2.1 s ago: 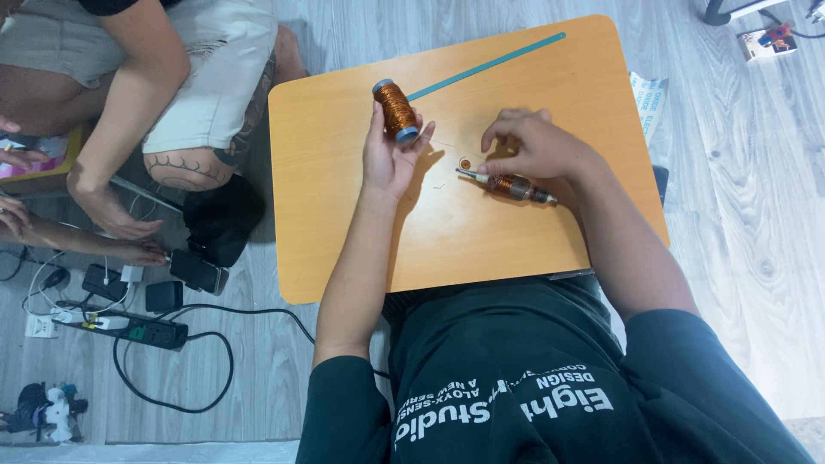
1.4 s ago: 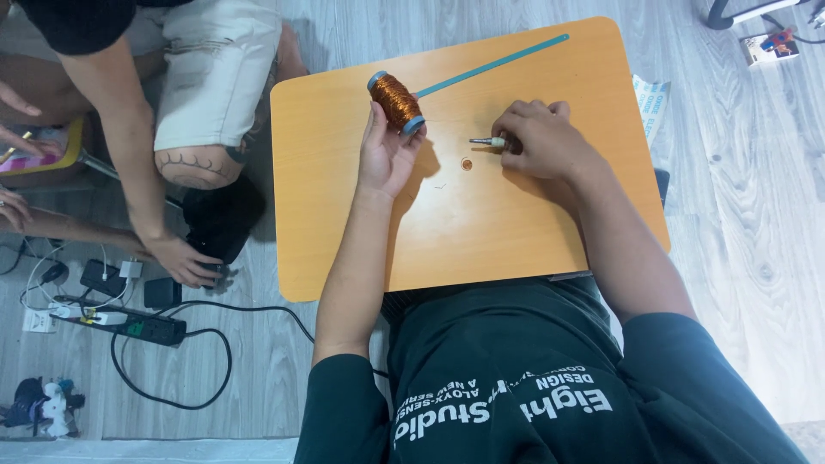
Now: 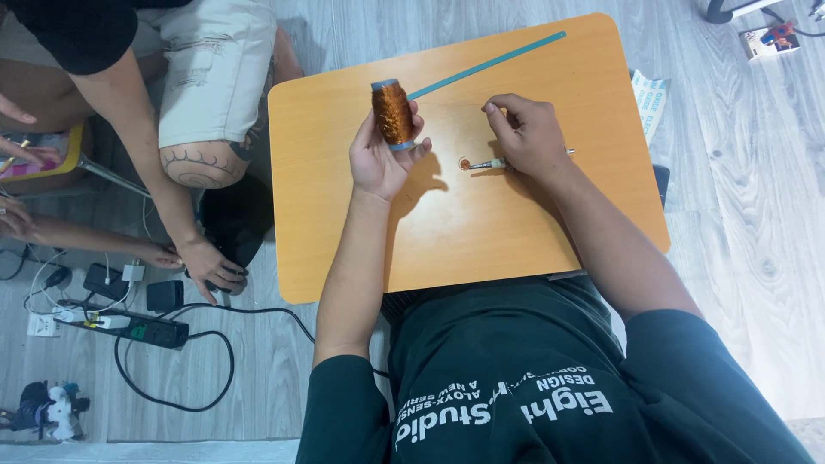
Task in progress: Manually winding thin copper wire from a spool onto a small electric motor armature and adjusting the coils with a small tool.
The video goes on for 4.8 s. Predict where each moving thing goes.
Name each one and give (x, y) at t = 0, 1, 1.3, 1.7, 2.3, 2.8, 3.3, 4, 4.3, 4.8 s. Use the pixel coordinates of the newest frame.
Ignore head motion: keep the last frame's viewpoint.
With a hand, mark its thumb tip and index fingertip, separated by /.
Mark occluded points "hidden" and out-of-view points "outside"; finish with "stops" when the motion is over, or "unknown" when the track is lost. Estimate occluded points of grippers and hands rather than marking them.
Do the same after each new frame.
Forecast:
copper wire spool on grey tube: (393, 115) (424, 121) (435, 126) (449, 147) (443, 150) (436, 134) (435, 138) (403, 127) stops
small motor armature: (516, 160) (516, 160) (516, 160) (516, 160) (516, 160) (516, 160) (516, 160) (495, 134) (494, 141) (497, 132)
left hand: (374, 110)/(404, 99) (437, 125)/(417, 99) (420, 114)/(431, 101) (445, 133)/(439, 109) (443, 146)/(417, 96) (457, 146)/(420, 90) (454, 144)/(432, 113) (417, 125)/(392, 105) (417, 126)/(395, 106) (422, 129)/(398, 105)
right hand: (490, 106)/(485, 112) (469, 138)/(463, 136) (469, 141)/(463, 136) (471, 149)/(479, 147) (467, 142)/(477, 147) (470, 151)/(467, 141) (466, 151)/(461, 135) (476, 156)/(485, 127) (483, 165)/(479, 129) (485, 160)/(488, 120)

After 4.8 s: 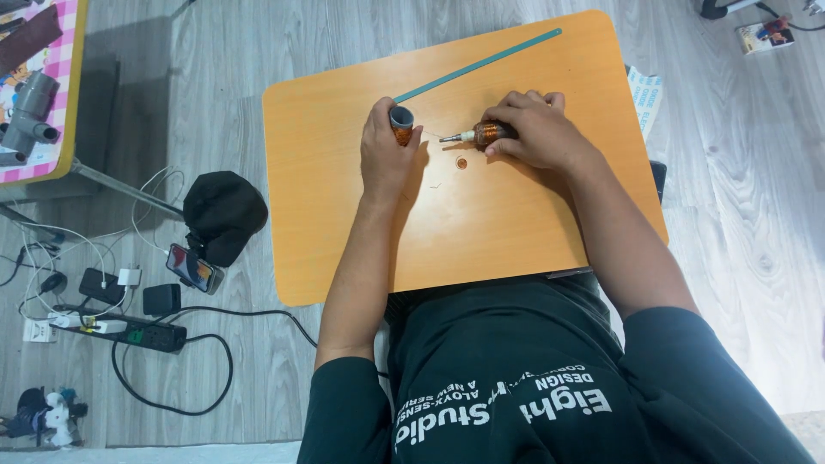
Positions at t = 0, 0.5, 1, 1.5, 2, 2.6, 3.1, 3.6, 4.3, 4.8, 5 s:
copper wire spool on grey tube: (401, 125) (405, 127) (401, 132) (393, 132) (384, 131) (379, 135) stops
small motor armature: (494, 131) (503, 113) (506, 116) (521, 102) (526, 99) (527, 99) (526, 98) (524, 100) (542, 79) (517, 108) (512, 112)
left hand: (418, 129)/(394, 105) (417, 129)/(400, 107) (414, 121)/(397, 113) (406, 117)/(389, 114) (397, 114)/(381, 112) (393, 114)/(377, 115) (392, 114)/(375, 115) (394, 115)/(377, 114) (390, 115)/(368, 118) stops
right hand: (482, 159)/(484, 119) (487, 126)/(495, 100) (497, 132)/(498, 115) (516, 118)/(530, 81) (524, 109)/(534, 93) (507, 119)/(537, 83) (504, 117)/(534, 49) (504, 118)/(533, 55) (541, 88)/(555, 57) (515, 118)/(521, 75) (511, 126)/(508, 82)

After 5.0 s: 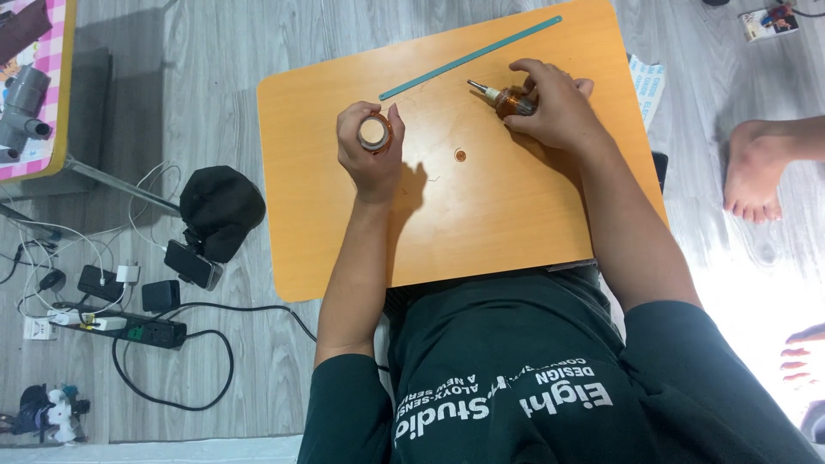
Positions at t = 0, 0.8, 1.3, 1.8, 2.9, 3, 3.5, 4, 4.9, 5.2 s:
copper wire spool on grey tube: (374, 133) (365, 135) (397, 126) (406, 123) (412, 122) (415, 117) (418, 110) (442, 128) (435, 130) (420, 109)
small motor armature: (513, 103) (535, 87) (576, 112) stops
left hand: (390, 108)/(367, 112) (385, 107)/(356, 114) (420, 108)/(398, 104) (430, 124)/(411, 105) (427, 128)/(381, 90) (427, 124)/(381, 83) (427, 115)/(412, 94) (457, 145)/(443, 108) (445, 160)/(431, 116) (433, 122)/(405, 103)
right hand: (512, 118)/(509, 73) (518, 98)/(531, 59) (459, 121)/(452, 78) (461, 139)/(464, 130) (470, 121)/(465, 117) (470, 122)/(465, 117) (473, 119)/(468, 114) (469, 124)/(466, 123) (463, 130)/(461, 128) (465, 130)/(456, 125)

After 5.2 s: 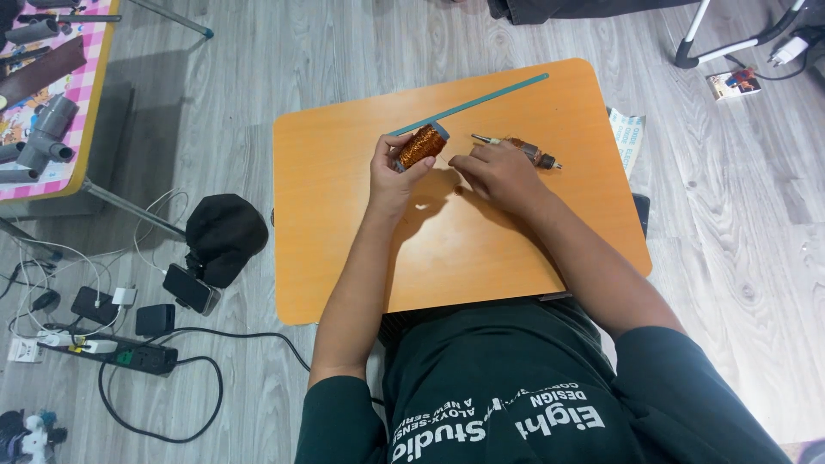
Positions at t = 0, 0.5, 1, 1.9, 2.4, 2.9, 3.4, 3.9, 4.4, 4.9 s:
copper wire spool on grey tube: (420, 147) (439, 167) (438, 172) (441, 161) (441, 163) (432, 162) (442, 179) (447, 184) (430, 155) (438, 157)
left hand: (431, 159)/(406, 142) (451, 184)/(440, 151) (443, 175)/(432, 152) (445, 161)/(451, 155) (431, 151)/(450, 150) (433, 155)/(434, 150) (440, 160)/(457, 170) (463, 200)/(452, 168) (447, 160)/(424, 136) (424, 144)/(438, 148)
right hand: (460, 167)/(453, 162) (456, 168)/(453, 170) (452, 190)/(468, 181) (452, 175)/(473, 174) (465, 162)/(466, 158) (469, 155)/(473, 153) (469, 156)/(473, 152) (463, 167)/(463, 162) (461, 170)/(460, 165) (465, 169)/(468, 164)

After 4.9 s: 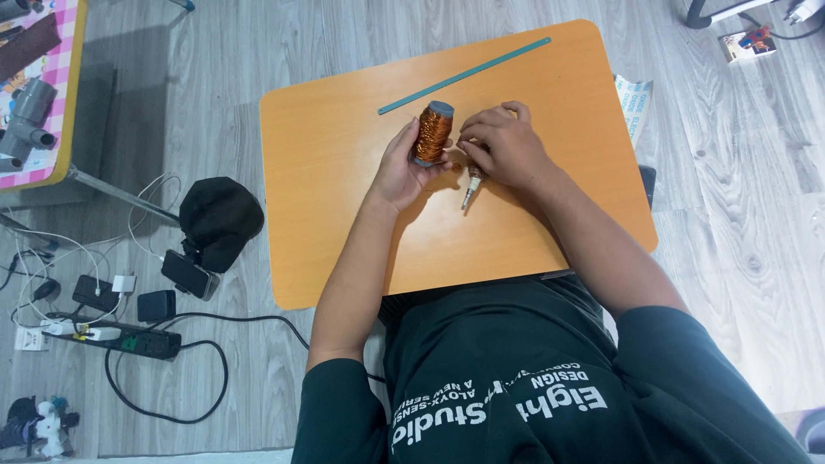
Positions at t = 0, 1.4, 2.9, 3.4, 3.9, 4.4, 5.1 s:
copper wire spool on grey tube: (433, 134) (439, 143) (432, 136) (427, 134) (438, 165) (434, 142) (436, 141)
left hand: (418, 121)/(433, 125) (441, 145)/(430, 114) (425, 125)/(421, 112) (406, 118)/(423, 109) (450, 172)/(448, 134) (446, 149)/(438, 122) (423, 134)/(426, 114)
right hand: (462, 146)/(465, 141) (462, 149)/(464, 147) (453, 154)/(451, 151) (459, 133)/(460, 137) (456, 144)/(458, 145) (466, 141)/(466, 125) (457, 166)/(456, 150)

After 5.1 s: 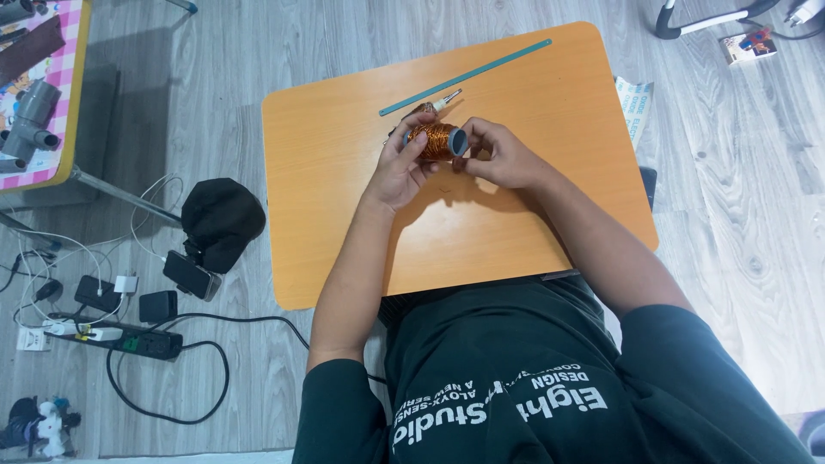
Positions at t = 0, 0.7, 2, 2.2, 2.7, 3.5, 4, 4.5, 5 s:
copper wire spool on grey tube: (437, 142) (435, 162) (399, 167) (394, 168) (391, 172) (405, 166) (425, 134) (433, 132) (441, 143)
small motor armature: (421, 115) (421, 115) (473, 134) (485, 122) (521, 96) (525, 102) stops
left hand: (424, 135)/(428, 115) (434, 153)/(429, 106) (385, 160)/(393, 94) (380, 163)/(388, 92) (373, 169)/(386, 95) (400, 160)/(408, 98) (436, 142)/(420, 101) (431, 135)/(413, 102) (436, 142)/(415, 91)
right hand: (458, 167)/(457, 151) (464, 169)/(459, 158) (483, 132)/(488, 137) (490, 115)/(483, 106) (535, 78)/(533, 70) (451, 165)/(479, 178) (465, 151)/(451, 150) (458, 148)/(463, 149) (466, 146)/(470, 144)

